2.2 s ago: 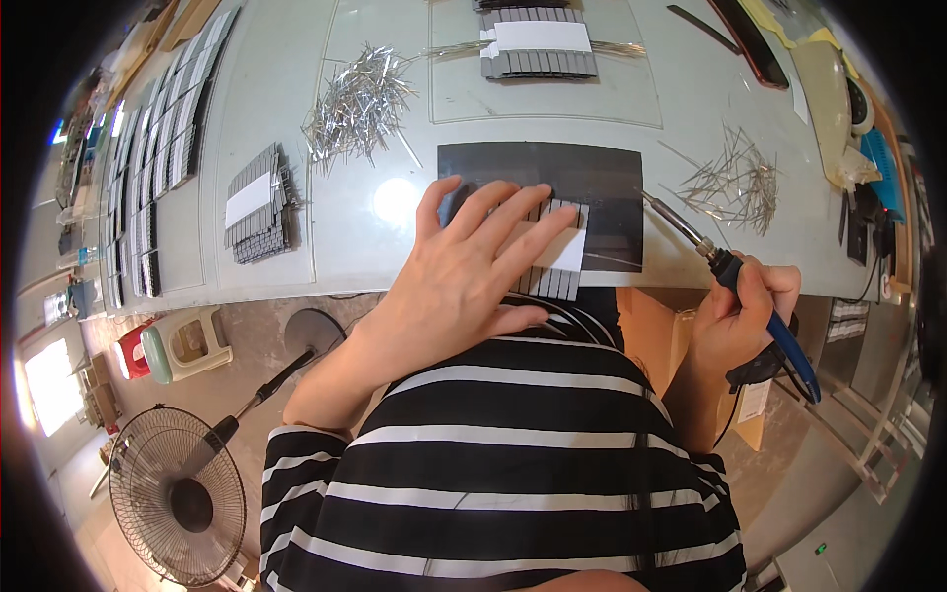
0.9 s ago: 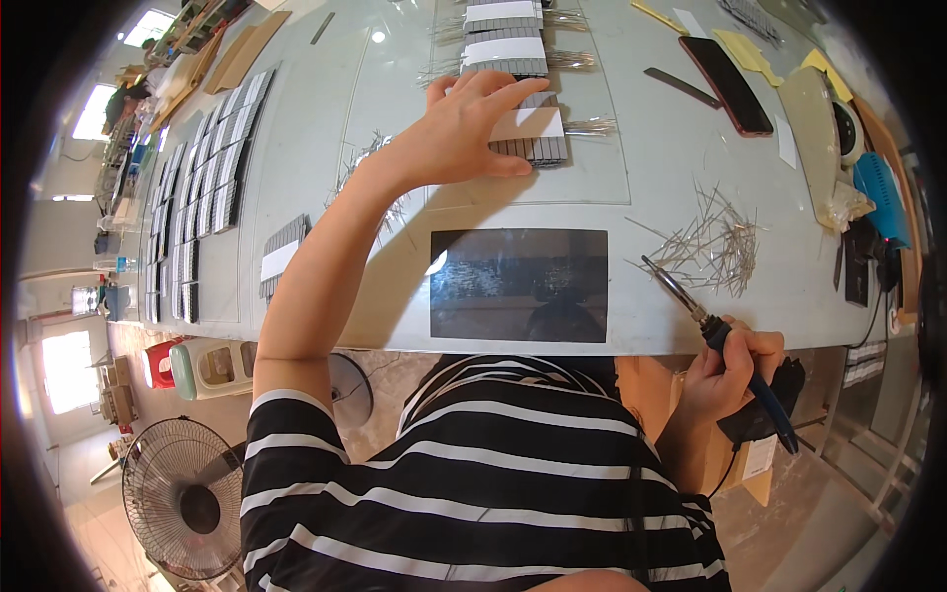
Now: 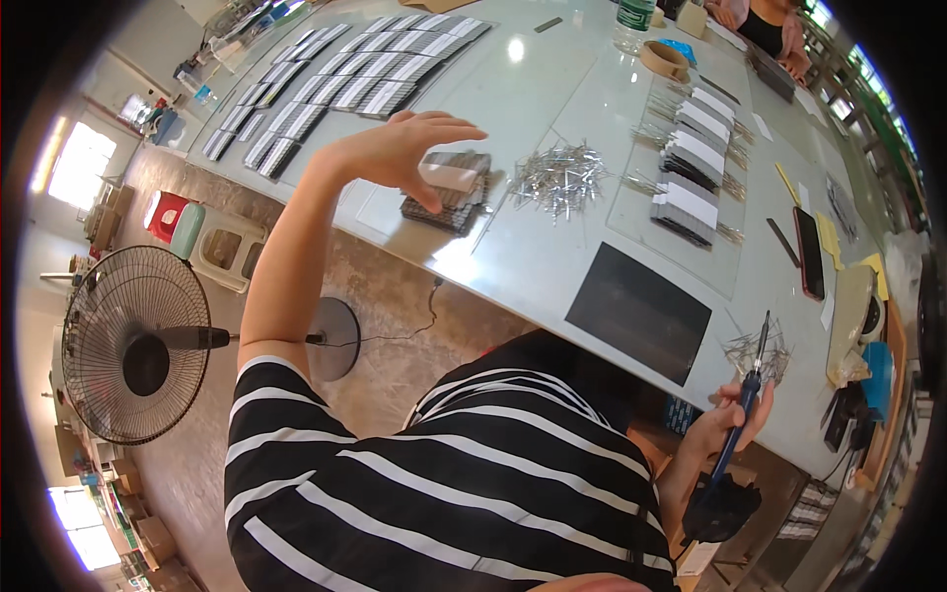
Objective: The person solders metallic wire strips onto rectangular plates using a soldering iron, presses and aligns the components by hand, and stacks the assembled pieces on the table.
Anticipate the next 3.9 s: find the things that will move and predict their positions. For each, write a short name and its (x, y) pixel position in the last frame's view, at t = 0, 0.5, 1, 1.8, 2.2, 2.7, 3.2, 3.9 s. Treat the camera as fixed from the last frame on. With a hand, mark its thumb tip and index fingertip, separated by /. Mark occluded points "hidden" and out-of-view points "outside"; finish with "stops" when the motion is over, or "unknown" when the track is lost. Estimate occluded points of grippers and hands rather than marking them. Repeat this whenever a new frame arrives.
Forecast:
blue-handled soldering iron: (749, 392) (756, 384) (747, 387) (749, 354) (735, 344) (728, 340) (754, 365) (753, 379)
gray striped plate with white band: (448, 181) (450, 177) (447, 175) (646, 296) (642, 300) stops
left hand: (438, 205)/(494, 136) (435, 207)/(480, 146) (433, 200)/(482, 142) (612, 335)/(653, 307) (619, 346)/(652, 314) (620, 348)/(653, 312) unknown
right hand: (746, 413)/(770, 380) (747, 367)/(766, 354) (740, 367)/(753, 351) (711, 345)/(740, 337) (684, 340)/(719, 328) (685, 335)/(711, 327) (771, 379)/(778, 353) (763, 363)/(768, 378)

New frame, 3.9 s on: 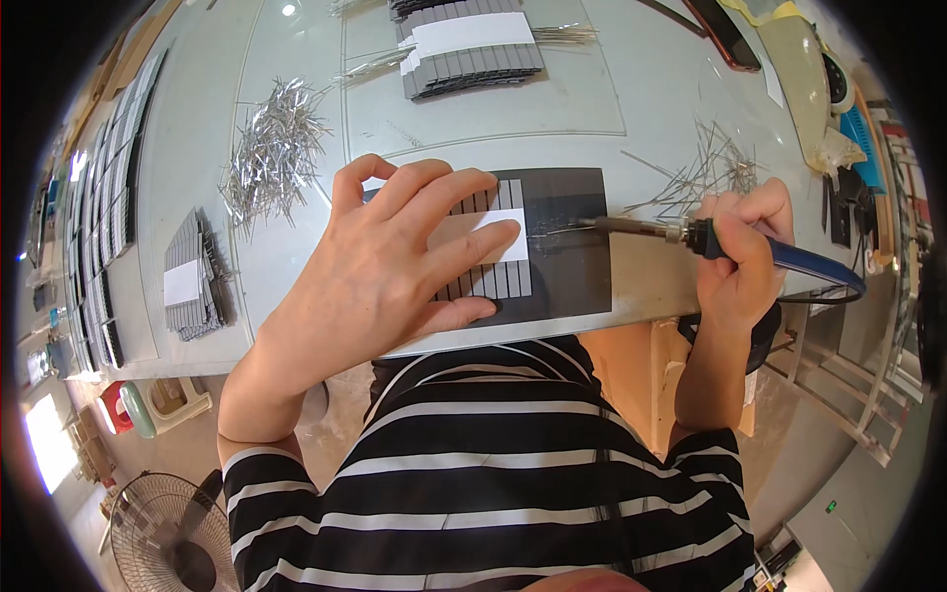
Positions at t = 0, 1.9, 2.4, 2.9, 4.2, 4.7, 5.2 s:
blue-handled soldering iron: (718, 240) (697, 234) (696, 239) (699, 240) (696, 244) (696, 245) (700, 225)
right hand: (725, 212)/(742, 229) (684, 203)/(720, 228) (669, 209)/(713, 234) (678, 212)/(720, 237) (682, 213)/(717, 240) (675, 218)/(716, 242) (681, 191)/(715, 221)

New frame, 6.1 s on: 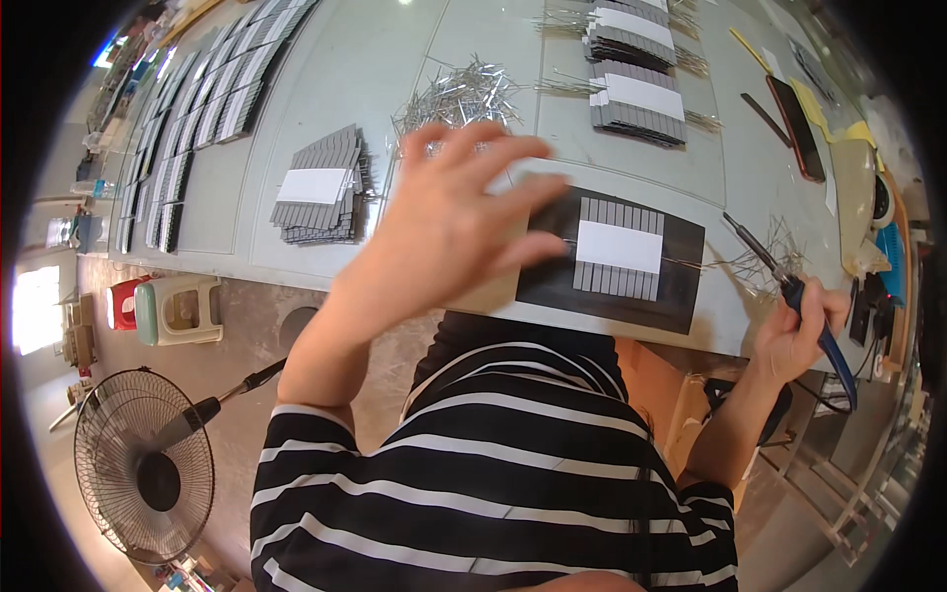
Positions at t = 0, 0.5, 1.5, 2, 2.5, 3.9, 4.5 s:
blue-handled soldering iron: (796, 293) (742, 314) (686, 306) (683, 301) (690, 297) (678, 299) (706, 304)
left hand: (552, 248)/(560, 185) (523, 325)/(525, 253) (542, 327)/(524, 247) (542, 326)/(528, 249) (543, 325)/(529, 250) (545, 326)/(521, 234) (553, 333)/(542, 244)
right hand: (809, 282)/(812, 303) (757, 299)/(772, 318) (671, 276)/(700, 300) (666, 268)/(694, 295) (693, 274)/(711, 297) (660, 271)/(689, 295) (710, 284)/(711, 305)

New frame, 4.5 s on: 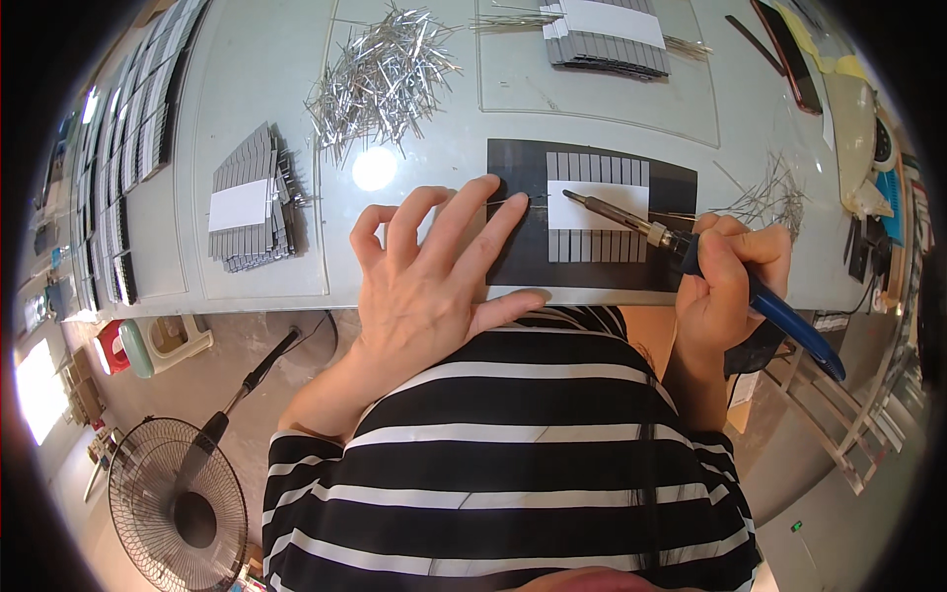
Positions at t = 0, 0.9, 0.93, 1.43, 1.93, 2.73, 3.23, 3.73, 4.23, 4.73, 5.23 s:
blue-handled soldering iron: (703, 263) (683, 261) (683, 261) (676, 263) (671, 264) (672, 263) (697, 255) (804, 296) (804, 278) (802, 305) (792, 293)
thin metallic wire strip: (515, 200) (516, 209) (516, 209) (520, 212) (494, 215) stops
left hand: (536, 298)/(510, 203) (522, 299)/(496, 216) (522, 300)/(496, 216) (528, 301)/(503, 216) (530, 299)/(504, 215) (531, 301)/(493, 202) (529, 295)/(478, 185) (500, 289)/(471, 173) (495, 300)/(485, 254) (479, 267)/(462, 144) (579, 268)/(645, 149)
right hand: (707, 240)/(709, 265) (690, 240)/(706, 259) (687, 240)/(704, 260) (661, 233)/(699, 260) (654, 232)/(690, 259) (644, 233)/(684, 257) (694, 224)/(729, 245) (804, 316)/(814, 267) (785, 290)/(788, 276) (807, 302)/(803, 288) (798, 279)/(790, 269)

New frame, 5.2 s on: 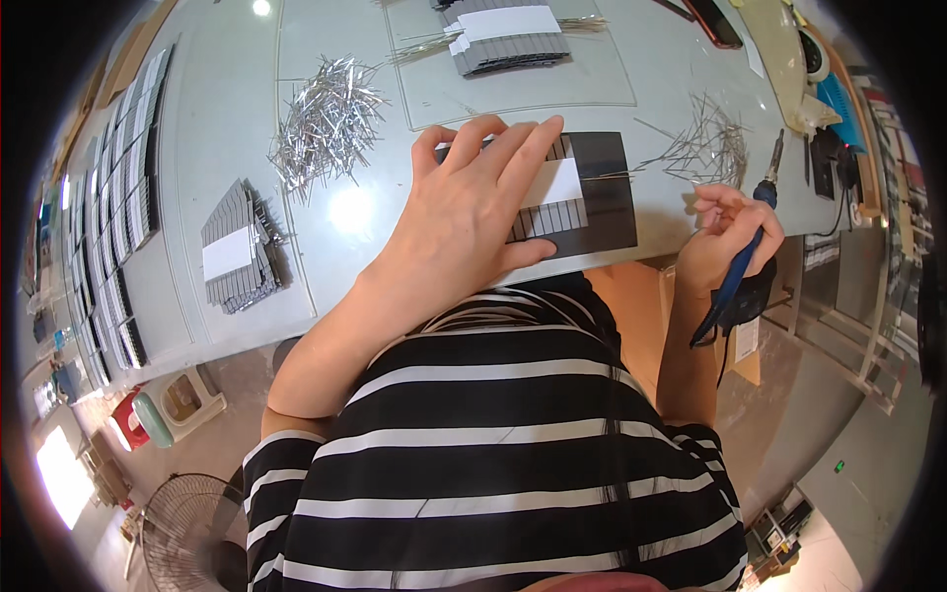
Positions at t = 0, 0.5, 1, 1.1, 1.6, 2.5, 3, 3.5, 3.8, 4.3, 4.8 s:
blue-handled soldering iron: (755, 222) (763, 222) (761, 224) (762, 225) (758, 227) (753, 227) (761, 216) (755, 220) (695, 170) (663, 175) (682, 181)
gray striped plate with white band: (536, 186) (531, 224) (534, 225) (534, 224) (532, 152) (503, 25) stops
gray striped plate with white band: (228, 253) (228, 253) (228, 253) (228, 253) (228, 253) (238, 248) (243, 246) (218, 257) (488, 201) (528, 197) (527, 197)
thin metallic wire strip: (610, 176) (610, 219) (607, 219) (607, 219) (628, 173) hidden hidden hidden hidden hidden hidden
thin metallic wire strip: hidden hidden (624, 173) (624, 173) (624, 173) (624, 173) (623, 172) (623, 171) (623, 170) (609, 181) (605, 186)
left hand: (538, 250)/(563, 126) (427, 326)/(367, 190) (516, 299)/(551, 161) (521, 291)/(559, 163) (516, 216)/(568, 77) (265, 265)/(260, 137) (253, 301)/(230, 196) (251, 308)/(202, 208) (481, 264)/(508, 171) (537, 256)/(534, 188) (534, 244)/(541, 176)
right hand: (755, 206)/(747, 200) (770, 212)/(757, 201) (770, 222)/(759, 205) (769, 222)/(758, 204) (759, 233)/(752, 212) (749, 231)/(744, 216) (763, 205)/(747, 200) (746, 204)/(745, 201) (635, 163)/(669, 152) (606, 178)/(635, 158) (636, 185)/(655, 162)

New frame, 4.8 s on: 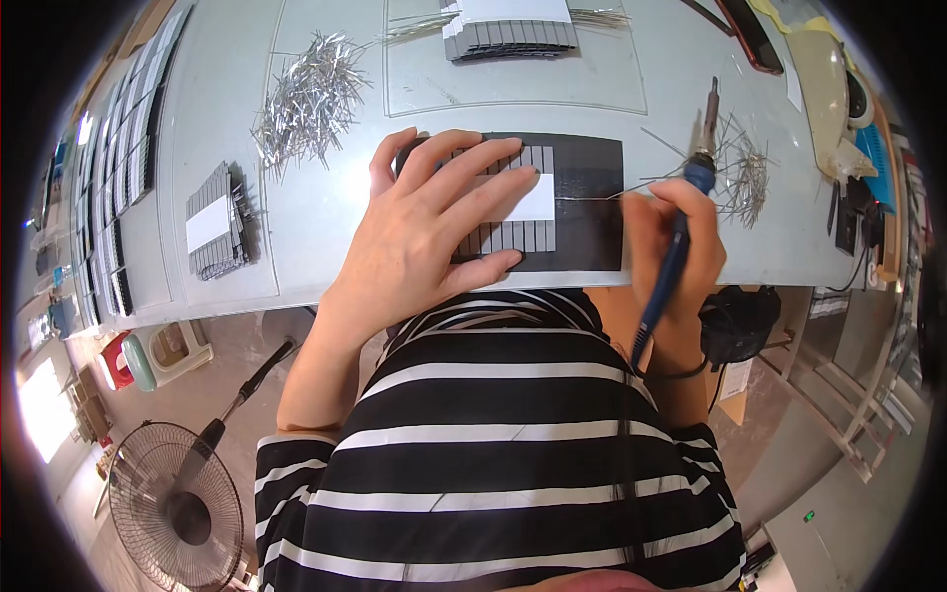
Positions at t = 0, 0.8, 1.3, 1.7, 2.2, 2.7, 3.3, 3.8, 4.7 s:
blue-handled soldering iron: (688, 207) (720, 249) (703, 251) (697, 245) (707, 249) (699, 246) (699, 245) (703, 257) (698, 252)
right hand: (635, 203)/(660, 181) (728, 241)/(744, 240) (695, 229)/(717, 246) (690, 224)/(706, 239) (706, 226)/(719, 238) (690, 224)/(710, 239) (685, 216)/(708, 236) (700, 226)/(713, 250) (687, 220)/(706, 250)

